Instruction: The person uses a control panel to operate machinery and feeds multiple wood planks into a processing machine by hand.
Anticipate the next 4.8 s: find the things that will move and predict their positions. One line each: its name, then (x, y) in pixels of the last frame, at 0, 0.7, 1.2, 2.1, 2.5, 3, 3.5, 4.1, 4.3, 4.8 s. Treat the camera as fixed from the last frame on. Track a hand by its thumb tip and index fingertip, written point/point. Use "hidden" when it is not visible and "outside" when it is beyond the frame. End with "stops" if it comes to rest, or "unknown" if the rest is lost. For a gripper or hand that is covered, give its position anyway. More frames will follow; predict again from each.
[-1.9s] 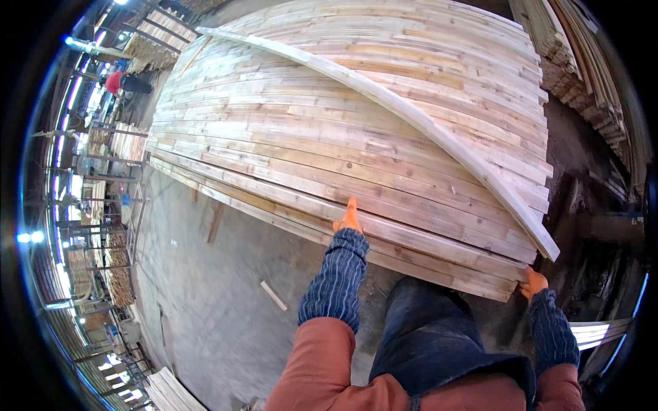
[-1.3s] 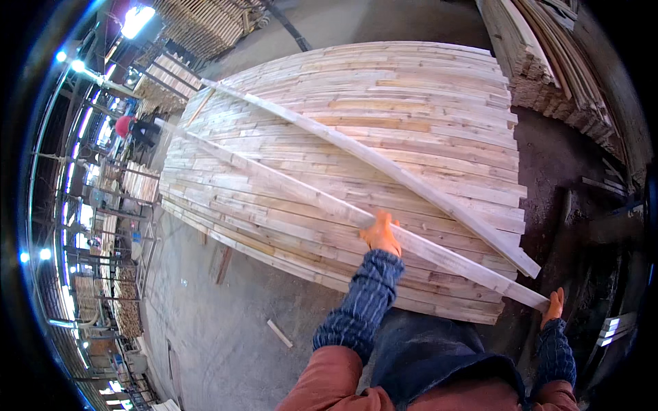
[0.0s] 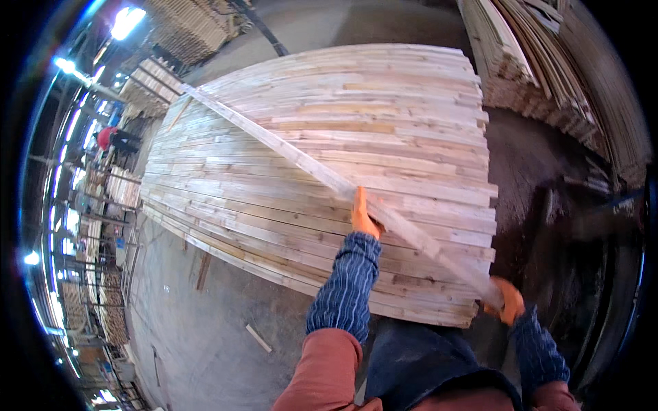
bundle of long wood planks: (334, 182) (300, 199) (347, 220) (507, 308) (467, 315) (440, 303) (453, 302) (485, 337) (500, 347) (500, 347)
left hand: (358, 191)/(362, 191) (387, 334)/(395, 322) (302, 211)/(323, 181) (384, 318)/(395, 291) (465, 356)/(489, 319) (409, 336)/(420, 301) (373, 326)/(378, 284) (429, 360)/(442, 330) (376, 323)/(375, 302) (344, 298)/(333, 284)
right hand: (495, 281)/(485, 284) (368, 303)/(367, 261) (485, 390)/(507, 352) (559, 340)/(574, 306) (521, 344)/(522, 312) (550, 336)/(558, 310) (532, 341)/(535, 308) (503, 296)/(505, 278) (488, 308)/(497, 293) (475, 322)/(487, 311)

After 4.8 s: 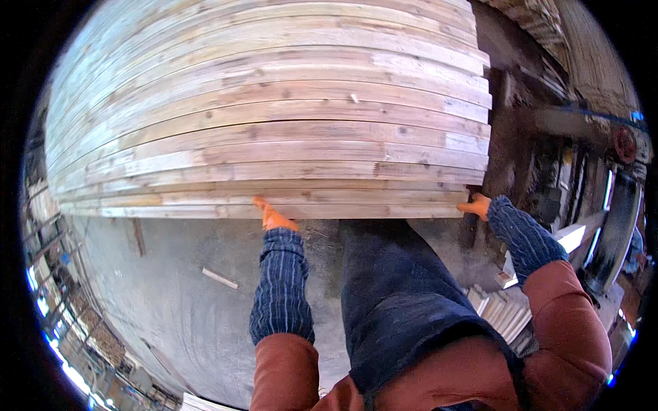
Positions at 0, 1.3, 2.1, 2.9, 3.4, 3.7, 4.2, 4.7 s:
bundle of long wood planks: (288, 204) (240, 237) (460, 225) (507, 215) (424, 203) (417, 192) (435, 205) (479, 236)
left hand: (298, 208)/(278, 195) (379, 263)/(382, 248) (235, 240)/(226, 238) (393, 211)/(396, 188) (401, 264)/(421, 224) (416, 252)/(423, 204) (330, 270)/(324, 215) (420, 295)/(438, 252)
right hand: (457, 208)/(464, 194) (279, 259)/(268, 219) (513, 249)/(509, 204) (526, 237)/(535, 211) (543, 236)/(553, 204) (543, 235)/(552, 208) (535, 244)/(541, 212) (501, 212)/(500, 203)

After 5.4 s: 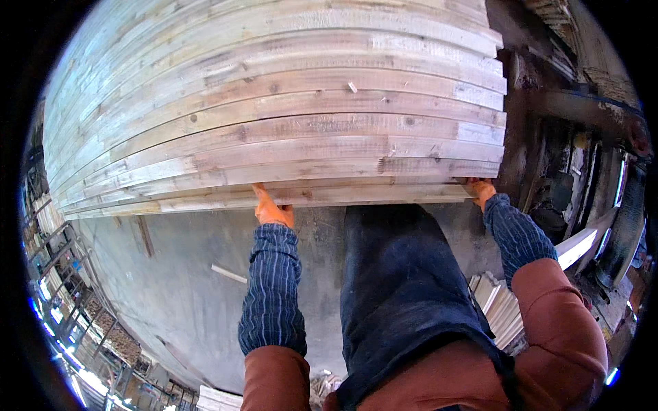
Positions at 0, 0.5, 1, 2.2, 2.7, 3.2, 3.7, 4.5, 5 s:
bundle of long wood planks: (288, 196) (280, 205) (221, 258) (591, 286) (577, 280) (523, 260) (527, 272) (567, 324) (616, 282)
left hand: (275, 183)/(266, 183) (247, 198)/(268, 189) (372, 249)/(362, 232) (333, 260)/(332, 230) (486, 252)/(505, 208) (382, 236)/(391, 189) (467, 246)/(491, 195) (456, 285)/(478, 244) (254, 186)/(265, 180)
right hand: (481, 170)/(472, 168) (484, 176)/(478, 178) (298, 253)/(288, 211) (545, 243)/(562, 209) (529, 234)/(537, 200) (561, 215)/(580, 189) (531, 233)/(540, 199) (524, 175)/(522, 147) (470, 151)/(466, 145)

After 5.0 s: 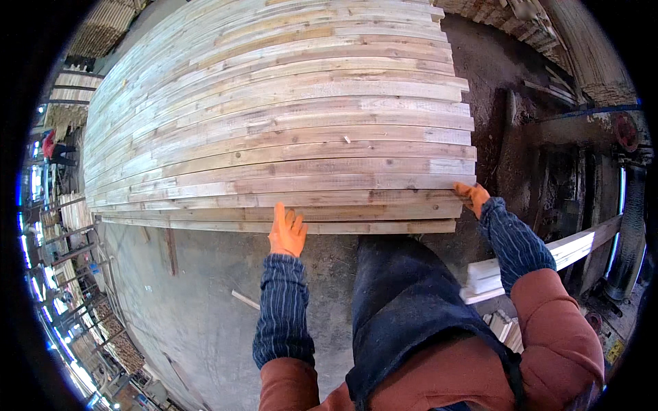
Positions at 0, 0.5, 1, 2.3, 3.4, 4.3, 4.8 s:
bundle of long wood planks: (293, 200) (296, 209) (268, 216) (508, 237) (482, 220) (446, 236) (487, 243)
left hand: (278, 206)/(287, 205) (264, 196)/(289, 192) (349, 227)/(345, 215) (357, 257)/(366, 222) (403, 248)/(411, 206) (354, 270)/(365, 235) (459, 265)/(482, 231)
right hand: (460, 184)/(458, 181) (484, 182)/(481, 189) (353, 208)/(347, 192) (537, 254)/(551, 218) (546, 241)/(562, 210) (547, 252)/(545, 215) (470, 169)/(482, 149)

